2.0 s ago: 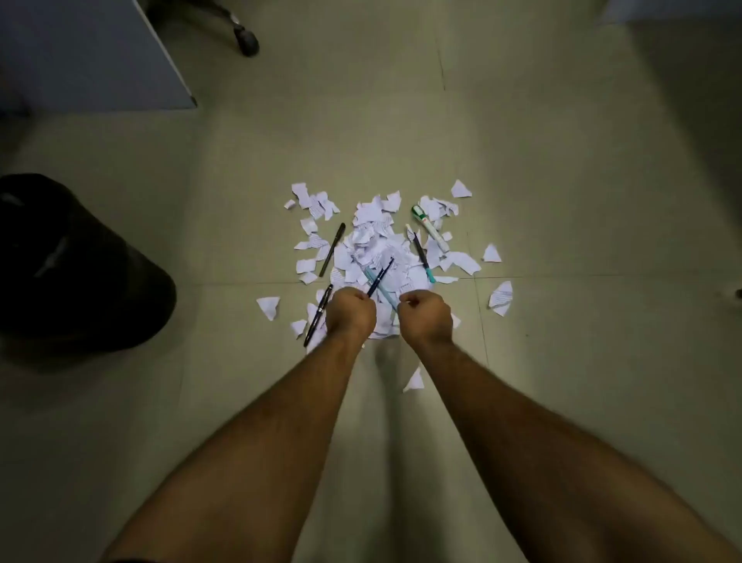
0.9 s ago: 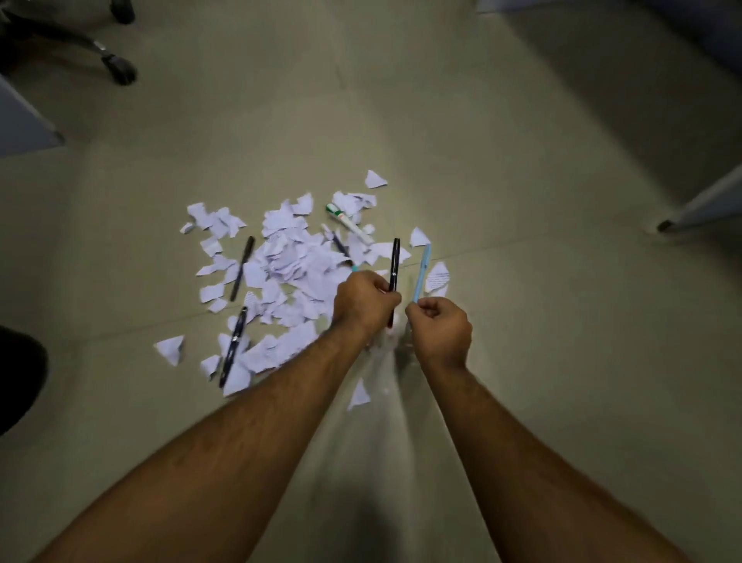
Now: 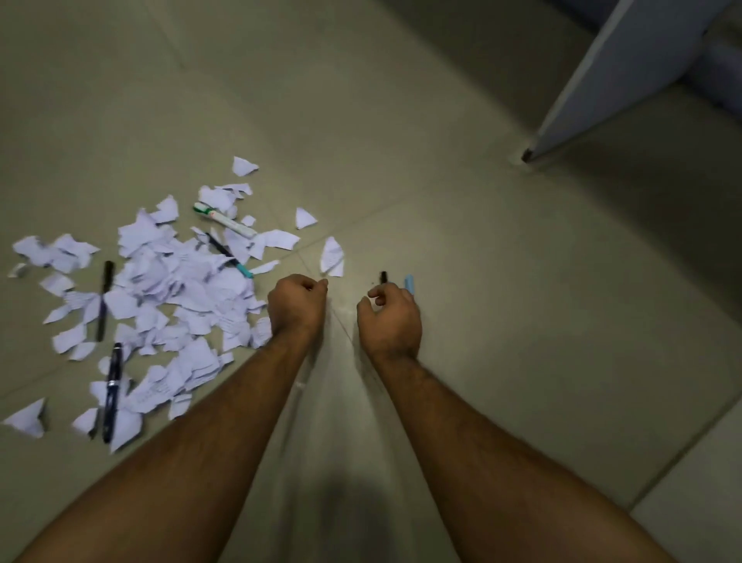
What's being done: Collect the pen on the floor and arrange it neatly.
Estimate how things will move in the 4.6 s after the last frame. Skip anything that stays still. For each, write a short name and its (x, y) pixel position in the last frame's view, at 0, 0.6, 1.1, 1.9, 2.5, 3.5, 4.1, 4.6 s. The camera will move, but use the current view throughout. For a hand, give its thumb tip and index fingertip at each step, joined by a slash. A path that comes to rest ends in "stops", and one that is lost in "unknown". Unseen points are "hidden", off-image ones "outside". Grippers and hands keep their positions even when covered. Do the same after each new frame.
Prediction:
dark blue pen with teal end: (230, 255) (224, 250) (231, 244) (254, 253) (385, 316) (299, 317) stops
white marker with green cap: (225, 219) (225, 219) (228, 216) (298, 241) (404, 315) stops
thick black pen with silver trim: (112, 392) (112, 392) (112, 392) (112, 392) (112, 392) (113, 376) (102, 311) (106, 294)
slim black pen: (104, 301) (104, 301) (104, 301) (104, 301) (104, 301) (104, 301) (104, 301) (94, 285)
left hand: (323, 277)/(320, 291) (247, 256)/(227, 264) (239, 262)/(236, 274) (256, 276)/(260, 289) (388, 333)/(385, 344) (112, 395)/(102, 400) (110, 325)/(102, 334) (98, 315)/(90, 315)
right hand: (366, 301)/(370, 295) (263, 258)/(266, 253) (243, 237)/(246, 223) (297, 285)/(298, 279) (410, 350)/(412, 347) (176, 372)/(176, 352) (183, 355)/(192, 327) (184, 352)/(197, 323)

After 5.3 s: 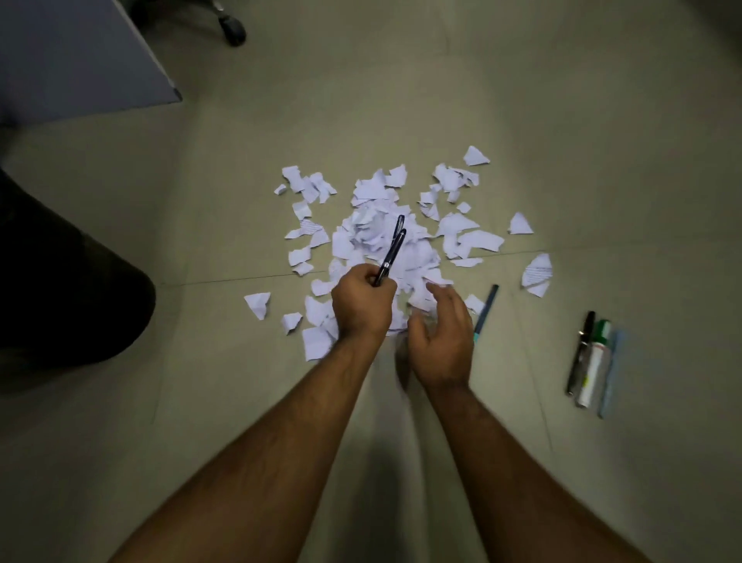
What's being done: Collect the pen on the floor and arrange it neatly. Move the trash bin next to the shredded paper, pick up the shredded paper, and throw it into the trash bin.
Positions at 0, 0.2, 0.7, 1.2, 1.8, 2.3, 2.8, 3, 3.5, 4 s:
dark blue pen with teal end: (485, 313) (485, 313) (485, 313) (485, 312) (547, 363) (527, 341) stops
thick black pen with silver trim: (390, 258) (490, 309) (606, 366) (584, 380) (601, 377) (589, 369) stops
slim black pen: (393, 241) (497, 294) (586, 349) (574, 347) stops
black lined trash bin: (64, 279) (64, 279) (64, 279) (64, 279) (64, 279) (64, 279) outside outside (129, 215) (143, 215)
left hand: (386, 283)/(387, 279) (481, 331)/(482, 328) (600, 380)/(584, 386) (487, 335)/(482, 325) (552, 373)/(548, 367) (333, 266)/(325, 273) (15, 277)/outside outside (143, 248)/(119, 255) (259, 271)/(257, 273)
right hand: (421, 314)/(431, 290) (516, 363)/(524, 338) (619, 405)/(639, 391) (587, 401)/(614, 386) (588, 391)/(608, 375) (383, 283)/(381, 272) (88, 279)/(98, 279) (76, 282)/(83, 281) (205, 251)/(205, 250) (299, 231)/(298, 231)

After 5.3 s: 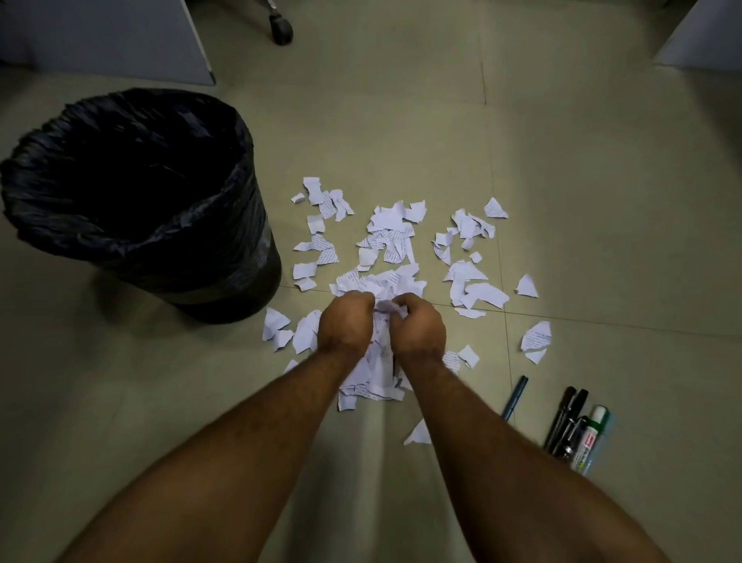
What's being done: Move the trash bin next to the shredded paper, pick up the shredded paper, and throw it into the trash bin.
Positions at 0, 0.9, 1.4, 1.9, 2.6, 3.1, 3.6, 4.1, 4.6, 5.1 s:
shredded white paper: (383, 304) (380, 309) (353, 222) (142, 146) (356, 334) (376, 324) (373, 314) (369, 216) (41, 43) (284, 294)
left hand: (370, 306)/(368, 303) (363, 326)/(357, 316) (321, 216)/(329, 218) (128, 147)/(130, 163) (342, 230)/(354, 220) (383, 344)/(367, 293) (349, 303)/(354, 302) (337, 209)/(336, 220) (90, 97)/(106, 106) (120, 156)/(126, 128)
right hand: (397, 307)/(392, 305) (393, 300)/(396, 301) (362, 211)/(365, 215) (130, 114)/(166, 130) (378, 223)/(378, 211) (378, 322)/(385, 286) (389, 304)/(387, 303) (402, 213)/(397, 224) (175, 76)/(179, 93) (146, 144)/(144, 116)

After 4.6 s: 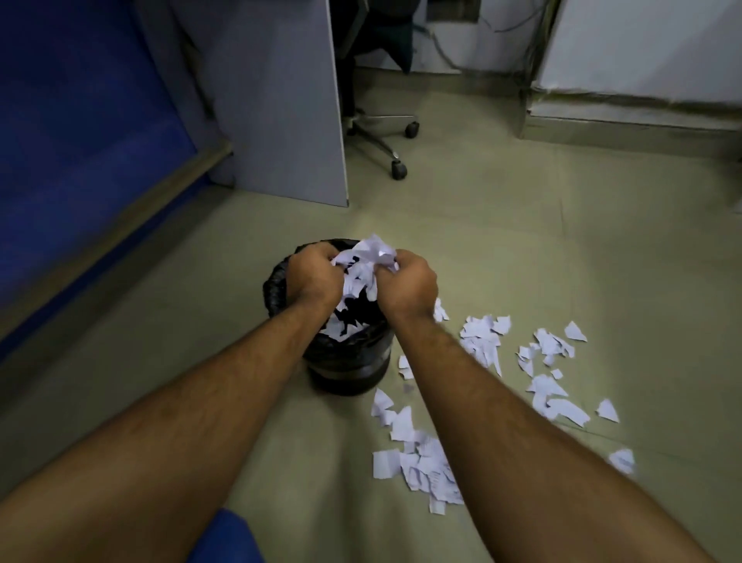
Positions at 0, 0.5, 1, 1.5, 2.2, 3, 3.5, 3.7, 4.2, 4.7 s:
shredded white paper: (363, 267) (460, 404) (460, 404) (469, 463) (470, 434) (339, 284) (495, 376) (495, 376) (495, 376) (465, 456)
left hand: (334, 261)/(341, 266) (335, 288)/(339, 272) (448, 346)/(457, 338) (451, 490)/(445, 435) (437, 423)/(439, 432) (334, 285)/(330, 287) (384, 283)/(395, 279) (431, 309)/(440, 304) (434, 458)/(402, 401) (438, 506)/(447, 444)
right hand: (386, 257)/(382, 262) (356, 286)/(353, 267) (471, 342)/(467, 332) (459, 484)/(481, 457) (482, 438)/(479, 430) (345, 286)/(344, 279) (412, 281)/(407, 274) (456, 301)/(450, 292) (437, 458)/(454, 422) (463, 484)/(470, 444)

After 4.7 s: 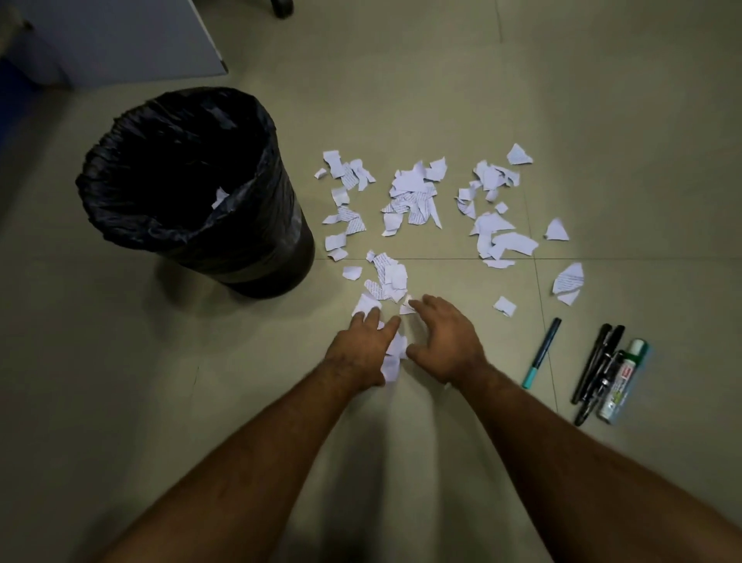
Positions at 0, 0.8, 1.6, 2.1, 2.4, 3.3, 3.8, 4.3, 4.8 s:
shredded white paper: (388, 319) (431, 277) (418, 288) (402, 280) (369, 168) (415, 212) stops
left hand: (392, 373)/(393, 313) (434, 300)/(422, 241) (404, 291)/(406, 279) (391, 267)/(392, 275) (347, 161)/(341, 178) (241, 103)/(252, 101) (464, 356)/(453, 318) (490, 362)/(479, 322) (494, 343)/(484, 311)
right hand: (410, 346)/(416, 306) (439, 274)/(459, 255) (424, 298)/(421, 288) (420, 269)/(417, 263) (375, 160)/(376, 155) (280, 88)/(269, 75) (477, 325)/(483, 308) (510, 323)/(504, 307) (522, 315)/(522, 303)

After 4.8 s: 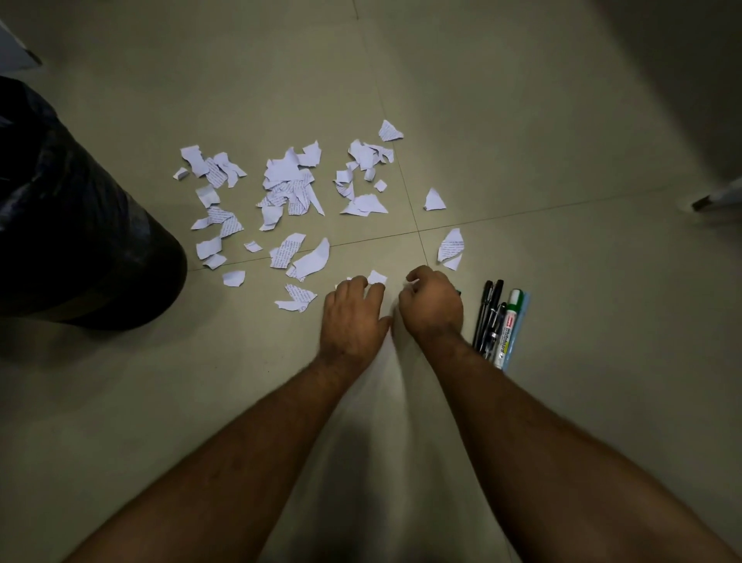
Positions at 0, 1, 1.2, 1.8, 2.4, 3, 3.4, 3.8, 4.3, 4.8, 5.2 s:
shredded white paper: (290, 207) (302, 203) (297, 203) (302, 194) (290, 221) (288, 220) (293, 216) (306, 235) (303, 240) (309, 251) (300, 265)
left hand: (390, 322)/(376, 292) (327, 249)/(282, 216) (325, 250)/(281, 217) (320, 250)/(281, 221) (288, 247)/(273, 224) (256, 169)/(217, 161) (261, 163)/(221, 157) (309, 174)/(302, 162) (240, 172)/(212, 172) (316, 196)/(317, 189) (264, 220)/(241, 217)
right hand: (411, 288)/(410, 277) (344, 227)/(365, 206) (363, 193)/(394, 175) (329, 158)/(357, 139) (323, 215)/(335, 198) (325, 215)/(342, 196) (325, 215)/(342, 196) (327, 219)/(342, 197) (319, 225)/(338, 197) (321, 223)/(343, 189) (319, 239)/(317, 214)

